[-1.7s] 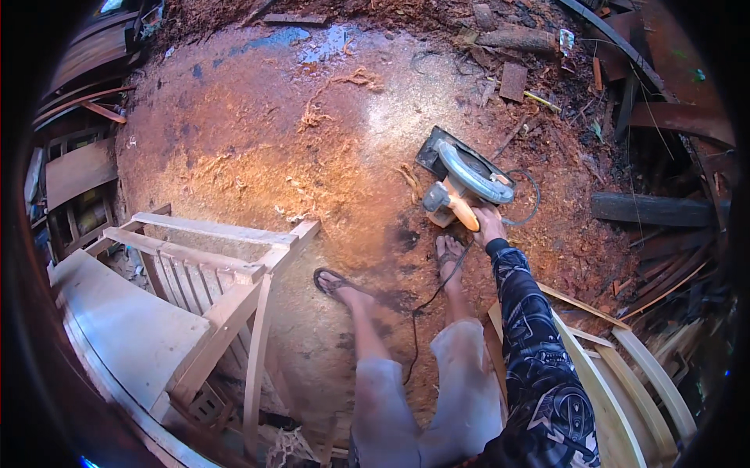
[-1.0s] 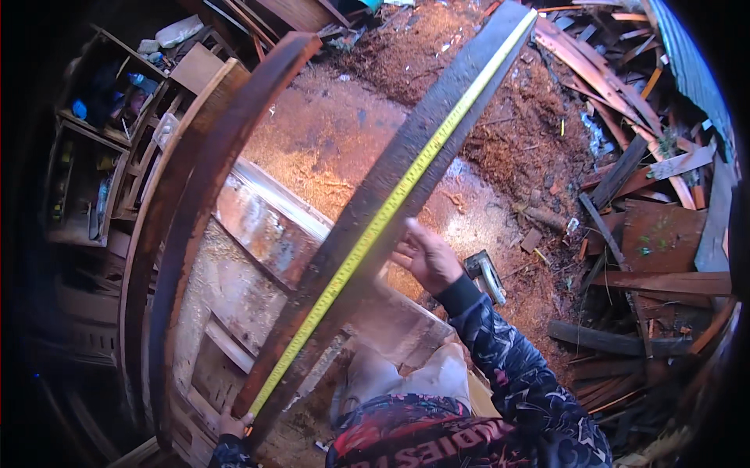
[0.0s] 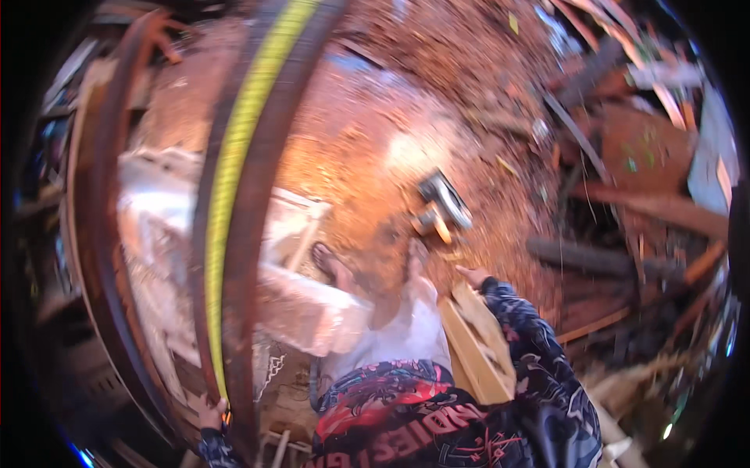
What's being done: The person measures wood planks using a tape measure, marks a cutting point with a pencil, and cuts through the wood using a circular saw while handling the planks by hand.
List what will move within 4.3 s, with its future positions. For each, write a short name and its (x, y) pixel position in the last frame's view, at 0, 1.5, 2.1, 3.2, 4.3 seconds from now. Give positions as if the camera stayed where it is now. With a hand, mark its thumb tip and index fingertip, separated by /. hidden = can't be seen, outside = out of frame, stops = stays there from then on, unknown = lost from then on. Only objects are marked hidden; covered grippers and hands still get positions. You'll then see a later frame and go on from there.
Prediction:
orange and grey circular saw: (441, 208) (467, 284) (306, 374) (289, 365) (263, 366)
yellow tape measure: (223, 413) (230, 396) (228, 399) (231, 400) (143, 393)
left hand: (220, 401)/(208, 389) (230, 387)/(210, 376) (230, 387)/(212, 377) (230, 387)/(213, 377) (136, 380)/(141, 385)
right hand: (457, 265)/(467, 266) (500, 328)/(500, 310) (394, 438)/(378, 419) (362, 441)/(355, 423) (339, 443)/(343, 424)

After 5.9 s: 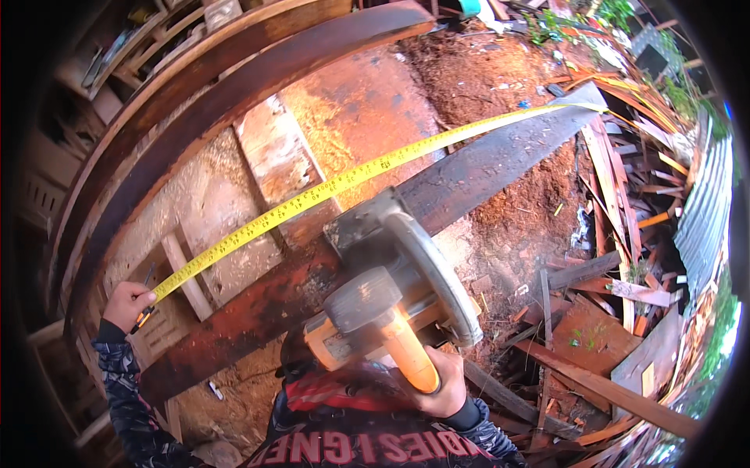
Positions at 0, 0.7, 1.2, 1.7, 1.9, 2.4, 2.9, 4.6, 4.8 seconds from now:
orange and grey circular saw: (393, 287) (400, 300) (399, 299) (393, 298) (391, 297) (377, 278) (362, 258) (432, 231) (538, 280)
yellow tape measure: (141, 314) (151, 307) (155, 368) (161, 383) (186, 387) hidden hidden (190, 373) (174, 365)
dark reddish-brown wood plank: (363, 240) (363, 240) (363, 240) (363, 240) (328, 256) (330, 256) (326, 265) (258, 307) (263, 290)
left hand: (151, 296)/(147, 303) (161, 293)/(158, 291) (162, 345)/(161, 351) (151, 341)/(144, 341) (202, 369)/(160, 350) (205, 371)/(166, 351) (205, 374)/(165, 353) (204, 354)/(182, 344) (174, 338)/(168, 335)
right hand: (396, 376)/(398, 355) (393, 378)/(401, 361) (392, 376)/(401, 362) (392, 373)/(406, 364) (392, 373)/(405, 363) (383, 368)/(393, 358) (377, 359)/(383, 343) (446, 277)/(442, 263) (549, 319)/(546, 310)

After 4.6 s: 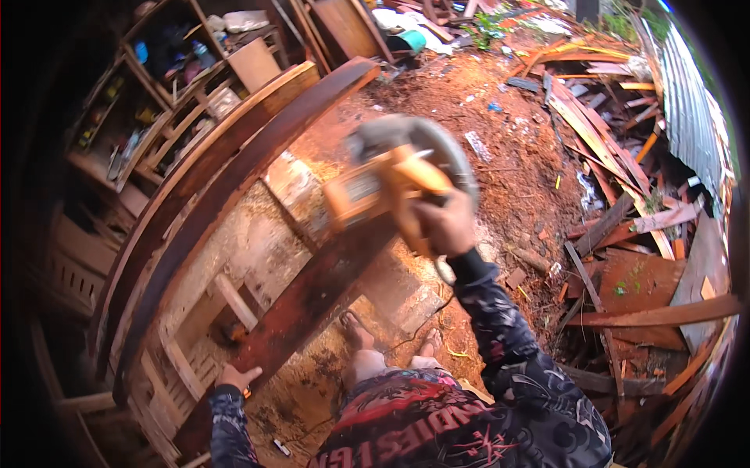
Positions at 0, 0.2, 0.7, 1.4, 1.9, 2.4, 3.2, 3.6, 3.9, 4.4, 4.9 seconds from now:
orange and grey circular saw: (402, 181) (500, 191) (525, 321) (473, 296) (469, 303) (459, 309) stops
yellow tape measure: (245, 390) (229, 383) (235, 253) hidden hidden (263, 248) stops
dark reddish-brown wood plank: (302, 307) (304, 291) (304, 291) (304, 291) (304, 291) (304, 291) (249, 387) (266, 375) (249, 371) (234, 357) (262, 339)
left hand: (259, 370)/(237, 369) (228, 356)/(223, 360) (248, 250)/(240, 241) (249, 278)/(242, 271) (259, 279)/(248, 267) (277, 279)/(257, 263) (217, 448)/(229, 440) (207, 445)/(215, 436) (186, 431)/(197, 425) (182, 406)/(193, 399) (241, 374)/(250, 372)
right hand: (419, 202)/(415, 197) (521, 210)/(518, 208) (525, 319)/(523, 325) (459, 314)/(462, 305) (459, 328)/(462, 321) (440, 348)/(444, 341) (233, 349)/(235, 341) (234, 370)/(259, 357) (230, 350)/(255, 339) (242, 327)/(268, 308) (254, 302)/(278, 287)

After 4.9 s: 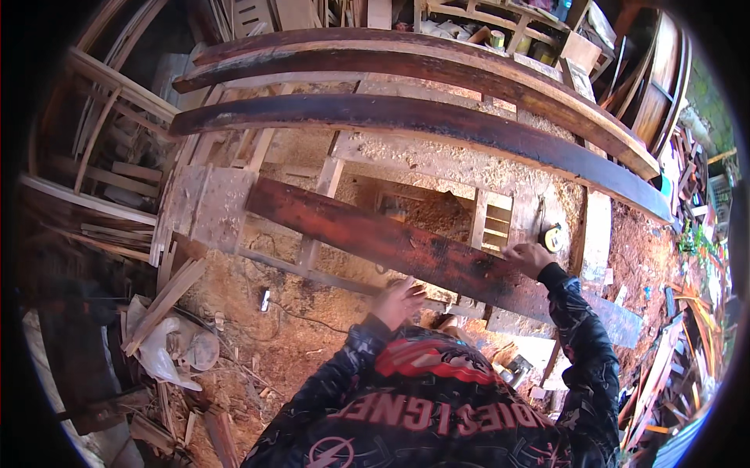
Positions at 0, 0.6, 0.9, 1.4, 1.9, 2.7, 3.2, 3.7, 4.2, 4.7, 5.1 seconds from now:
dark reddish-brown wood plank: (428, 257) (435, 229) (407, 63) (569, 101) (611, 235) (327, 73) (362, 172) (423, 264) (451, 285) (480, 296) (480, 296)
left hand: (405, 278)/(412, 284) (356, 226)/(366, 213) unknown
right hand: (502, 255)/(516, 262) (499, 239)/(528, 253) (513, 45)/(501, 90) (522, 222)/(530, 180) (570, 281)/(562, 254) (550, 262)/(541, 118) (447, 354)/(482, 97) (532, 308)/(546, 274) (529, 318)/(545, 296) (511, 348)/(523, 323) (540, 360)/(546, 354)

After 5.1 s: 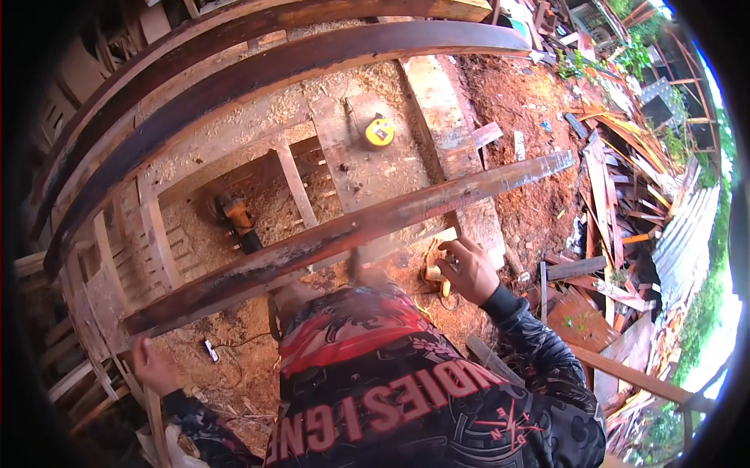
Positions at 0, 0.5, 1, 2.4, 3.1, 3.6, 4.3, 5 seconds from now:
dark reddish-brown wood plank: (352, 230) (314, 257) (310, 262) (333, 302) (306, 298) (290, 238) (323, 229) (379, 198)
left hand: (150, 343)/(145, 335) (155, 335)/(133, 304) (108, 374)/(86, 353) (105, 426)/(79, 400) (109, 419)/(83, 395) (111, 341)/(111, 325) (156, 301)/(164, 293) (273, 138)/(269, 138)
right hand: (438, 264)/(443, 253) (356, 295)/(345, 287) (350, 270)/(326, 252) (385, 265)/(362, 246) (355, 276)/(335, 249) (337, 248)/(324, 245) (360, 249)/(371, 262) (484, 189)/(489, 192)

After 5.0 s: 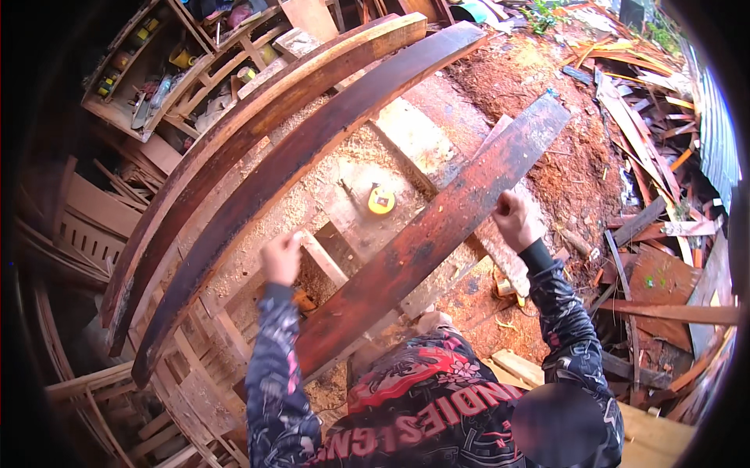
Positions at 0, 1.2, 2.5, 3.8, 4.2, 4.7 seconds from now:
yellow tape measure: (381, 200) (327, 373) (299, 384) (307, 367) (305, 356) hidden
dark reddish-brown wood plank: (416, 246) (421, 222) stops
left hand: (291, 243)/(289, 243) (338, 376)/(330, 358) (311, 380)/(304, 374) (316, 358)/(312, 361) (311, 352)/(310, 358) (284, 373)/(284, 357)
right hand: (494, 209)/(499, 211) (453, 248)/(454, 248) (560, 103)/(560, 100) (472, 340)/(472, 345) (443, 336)/(438, 344) (454, 369)/(447, 375)

